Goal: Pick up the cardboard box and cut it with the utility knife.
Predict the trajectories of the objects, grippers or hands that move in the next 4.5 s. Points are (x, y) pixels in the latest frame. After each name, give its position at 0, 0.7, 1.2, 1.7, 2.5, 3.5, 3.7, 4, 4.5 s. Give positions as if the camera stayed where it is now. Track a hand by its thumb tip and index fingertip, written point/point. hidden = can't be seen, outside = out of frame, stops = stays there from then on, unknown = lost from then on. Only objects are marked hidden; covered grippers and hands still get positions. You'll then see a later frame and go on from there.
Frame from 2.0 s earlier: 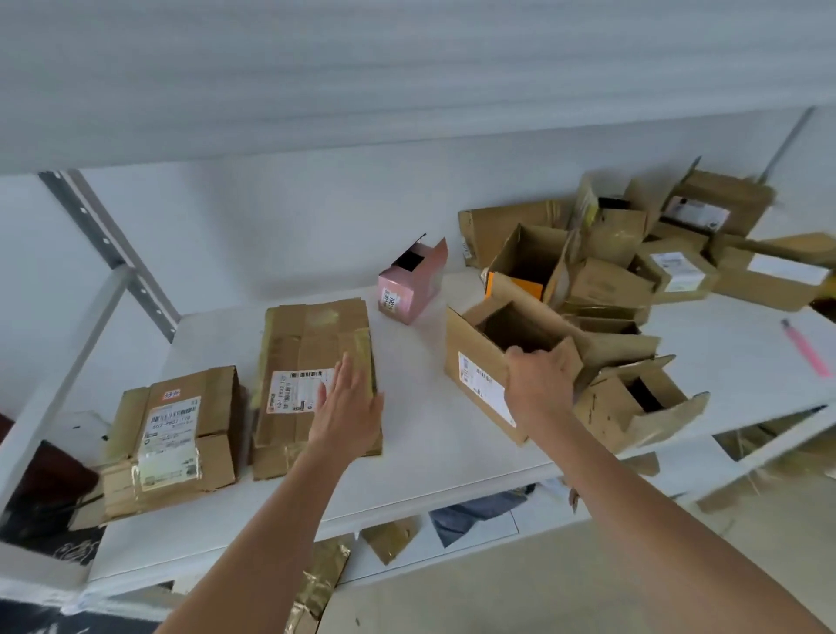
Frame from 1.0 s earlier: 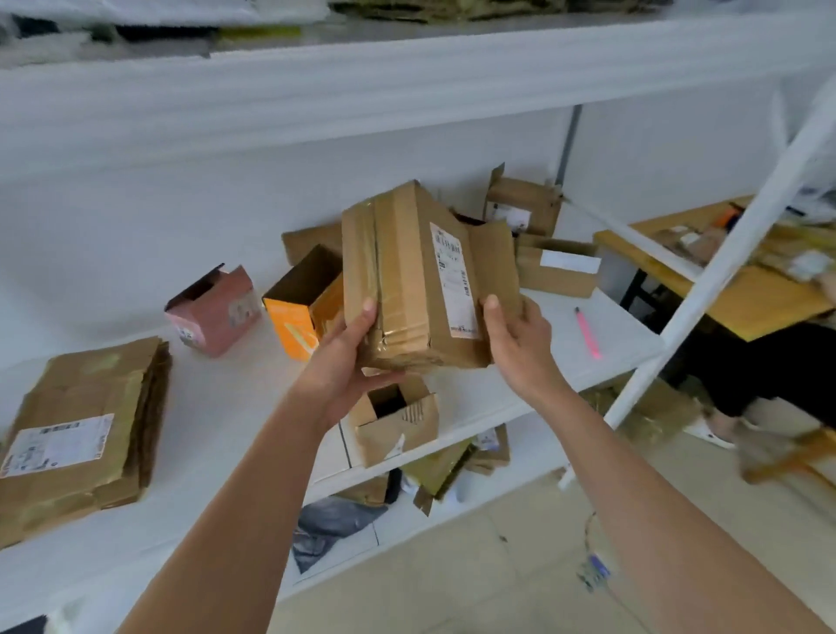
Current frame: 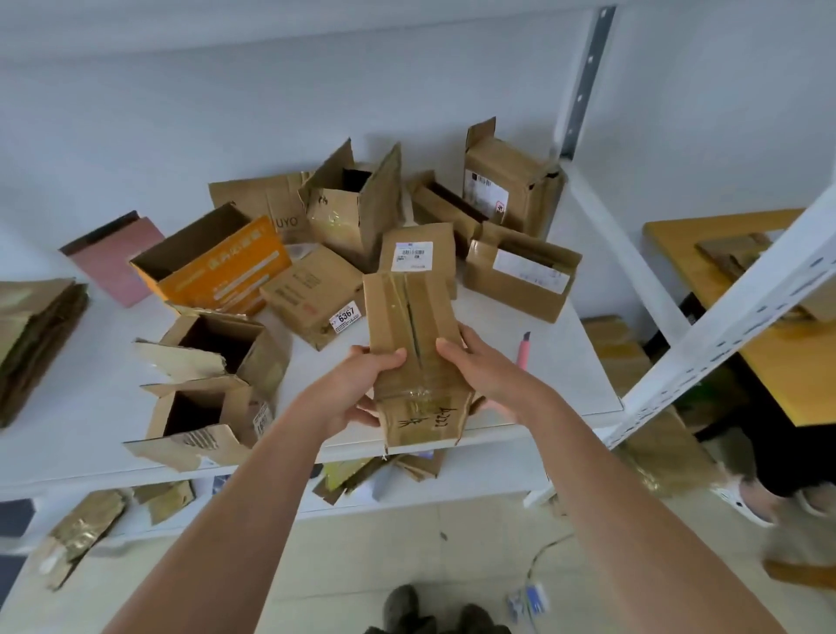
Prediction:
brown cardboard box with shipping label: (418, 356) (424, 383) (421, 385) (420, 386) (418, 389) (415, 388) (417, 390) (415, 386) (418, 376)
pink utility knife: (522, 352) (522, 352) (522, 352) (520, 351) (446, 334) (433, 337) (436, 342) (449, 376) (527, 495)
left hand: (407, 353)/(390, 362) (416, 380)/(403, 378) (413, 382)/(393, 375) (408, 387)/(392, 382) (412, 385)/(392, 384) (399, 356)/(394, 377) (399, 357)/(394, 379) (399, 355)/(394, 381) (389, 351)/(367, 339)
right hand: (435, 333)/(444, 317) (437, 363)/(442, 344) (444, 362)/(447, 344) (523, 376)/(517, 367) (427, 313)/(421, 315) (410, 326)/(412, 328) (411, 331)/(411, 331) (416, 369)/(425, 381) (482, 462)/(481, 464)

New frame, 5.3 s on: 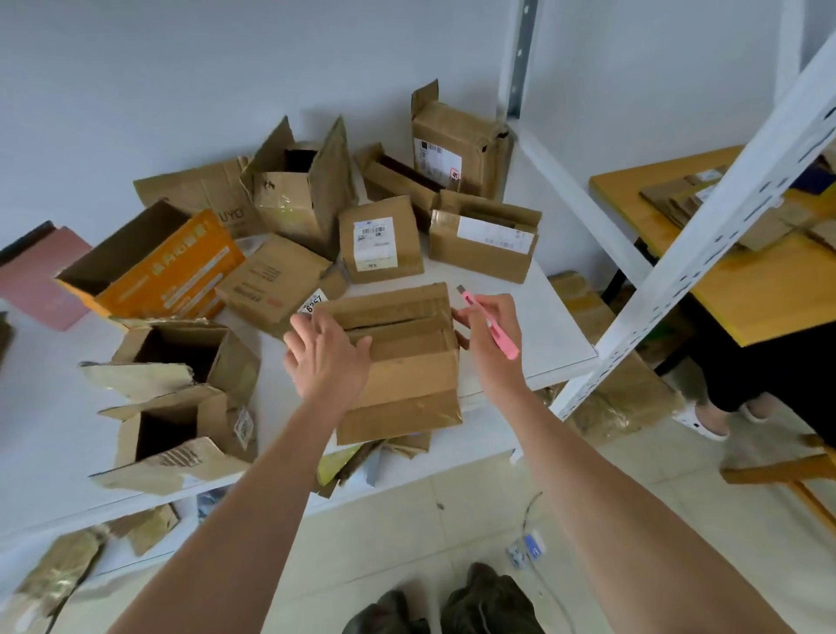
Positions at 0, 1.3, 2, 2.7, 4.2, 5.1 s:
brown cardboard box with shipping label: (395, 359) (400, 352) (401, 352) (403, 349) stops
pink utility knife: (490, 323) (509, 330) (538, 375) (500, 363) (515, 370) (518, 327)
left hand: (365, 331)/(318, 305) (408, 343)/(369, 298) (406, 334)/(371, 296) (392, 306)/(354, 289) (410, 338)/(367, 286) (408, 330)/(368, 286)
right hand: (472, 307)/(473, 305) (472, 313)/(482, 321) (499, 348)/(506, 357) (487, 335)/(489, 338) (477, 342)/(484, 352) (523, 328)/(520, 308)

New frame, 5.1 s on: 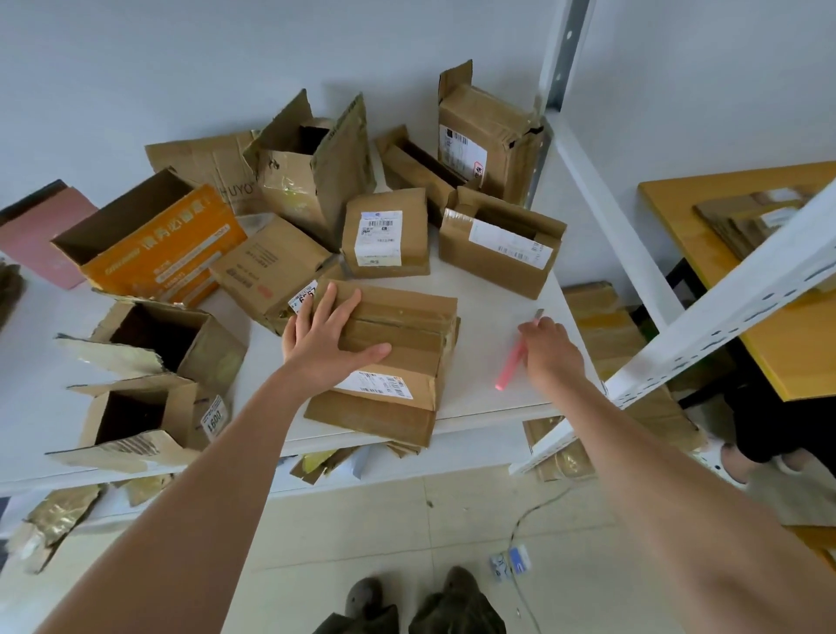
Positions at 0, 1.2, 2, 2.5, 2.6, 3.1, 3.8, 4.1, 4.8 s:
brown cardboard box with shipping label: (383, 356) (372, 355) (396, 350) (390, 350) (386, 350) (383, 374) (364, 365) (366, 369) (360, 361)
left hand: (389, 344)/(359, 287) (365, 332)/(296, 318) (386, 320)/(354, 338) (379, 335)/(342, 306) (374, 335)/(340, 301) (368, 350)/(355, 294) (305, 306)/(309, 325) (296, 325)/(305, 328) (291, 379)/(256, 295)
right hand: (526, 351)/(527, 328) (384, 292)/(396, 287) (464, 319)/(445, 346) (457, 339)/(433, 370) (451, 346)/(424, 377) (397, 291)/(401, 271) (369, 324)/(398, 276) (374, 321)/(398, 280) (409, 248)/(416, 280)

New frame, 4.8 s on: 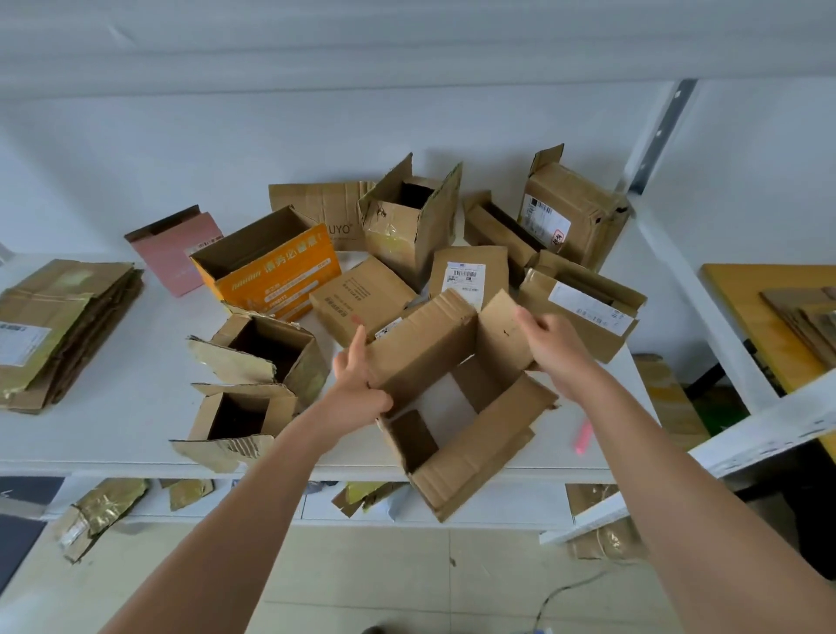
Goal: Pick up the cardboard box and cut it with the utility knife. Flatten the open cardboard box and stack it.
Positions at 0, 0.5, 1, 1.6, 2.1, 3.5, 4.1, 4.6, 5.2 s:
brown cardboard box with shipping label: (455, 399) (462, 344) (431, 399) (455, 433) (425, 325) (61, 307) (104, 331) (54, 328) (74, 304)
left hand: (390, 406)/(367, 325) (379, 386)/(424, 363) (398, 417)/(366, 377) (383, 432)/(380, 441) (340, 382)/(344, 370) outside (3, 378)/(14, 331) outside (155, 474)/(203, 400)
right hand: (513, 302)/(514, 331) (568, 371)/(550, 343) (475, 422)/(480, 393) (459, 436)/(473, 400) (483, 365)/(517, 360) (28, 320)/(62, 280) (36, 341)/(46, 317) (33, 335)/(30, 292) (296, 436)/(310, 385)

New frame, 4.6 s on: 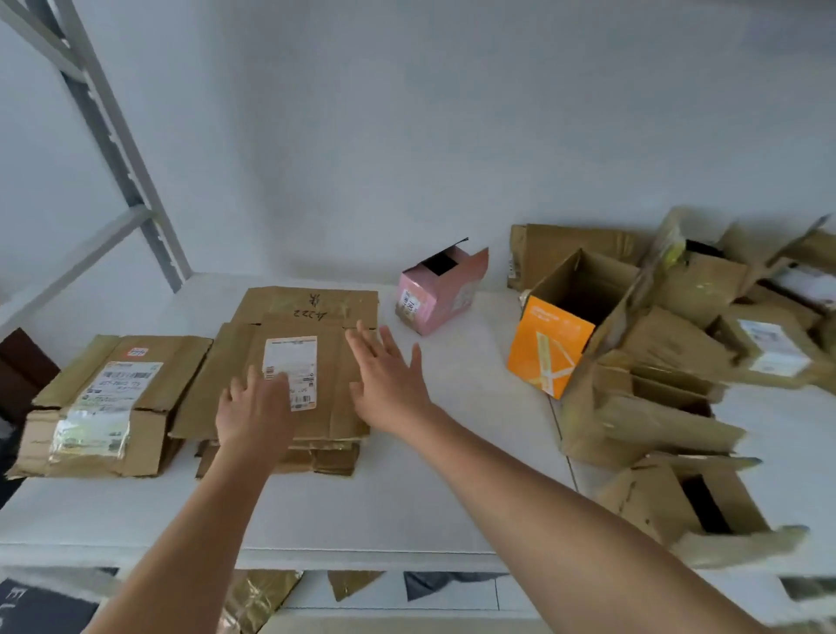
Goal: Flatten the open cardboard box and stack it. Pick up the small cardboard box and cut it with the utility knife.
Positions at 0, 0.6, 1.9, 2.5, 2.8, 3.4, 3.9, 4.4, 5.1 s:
brown cardboard box with shipping label: (287, 366) outside stops
small cardboard box with printed tape: (690, 510) (690, 510) outside outside outside outside outside outside outside
left hand: (275, 410)/(279, 372) (681, 587)/(623, 475) outside outside outside outside/(835, 456) outside outside outside/(829, 453)
right hand: (357, 379)/(353, 324) outside/(830, 466) outside outside outside outside outside outside outside

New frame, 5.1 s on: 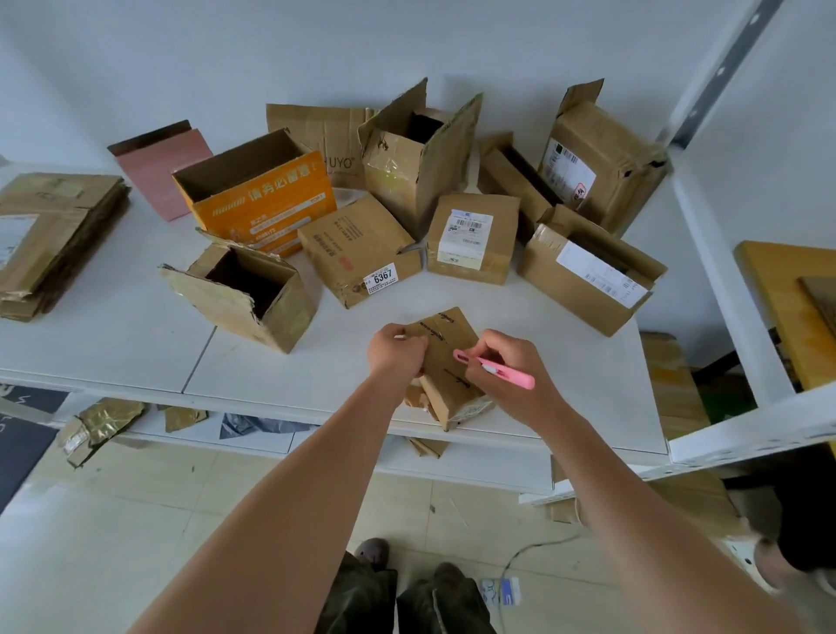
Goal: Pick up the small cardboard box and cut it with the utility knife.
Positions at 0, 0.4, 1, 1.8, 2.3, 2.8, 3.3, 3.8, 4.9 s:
pink utility knife: (495, 369) (543, 431) (537, 377) (529, 385) (519, 413) (542, 433) (516, 409) (501, 389) (486, 405)
small cardboard box with printed tape: (447, 367) (453, 368) (435, 350) (436, 351) (438, 352) (453, 363) (416, 353) stops
left hand: (418, 335)/(413, 330) (416, 337)/(414, 331) (433, 353)/(403, 308) (434, 350)/(402, 303) (434, 350)/(407, 302) (449, 349)/(421, 336) (417, 328)/(384, 306) (422, 334)/(406, 309) (414, 349)/(404, 303)
right hand: (467, 366)/(476, 370) (506, 422)/(513, 426) (526, 348)/(512, 359) (510, 360)/(505, 364) (495, 387)/(495, 395) (527, 406)/(524, 408) (505, 381)/(501, 387) (487, 365)/(486, 369) (470, 381)/(471, 388)

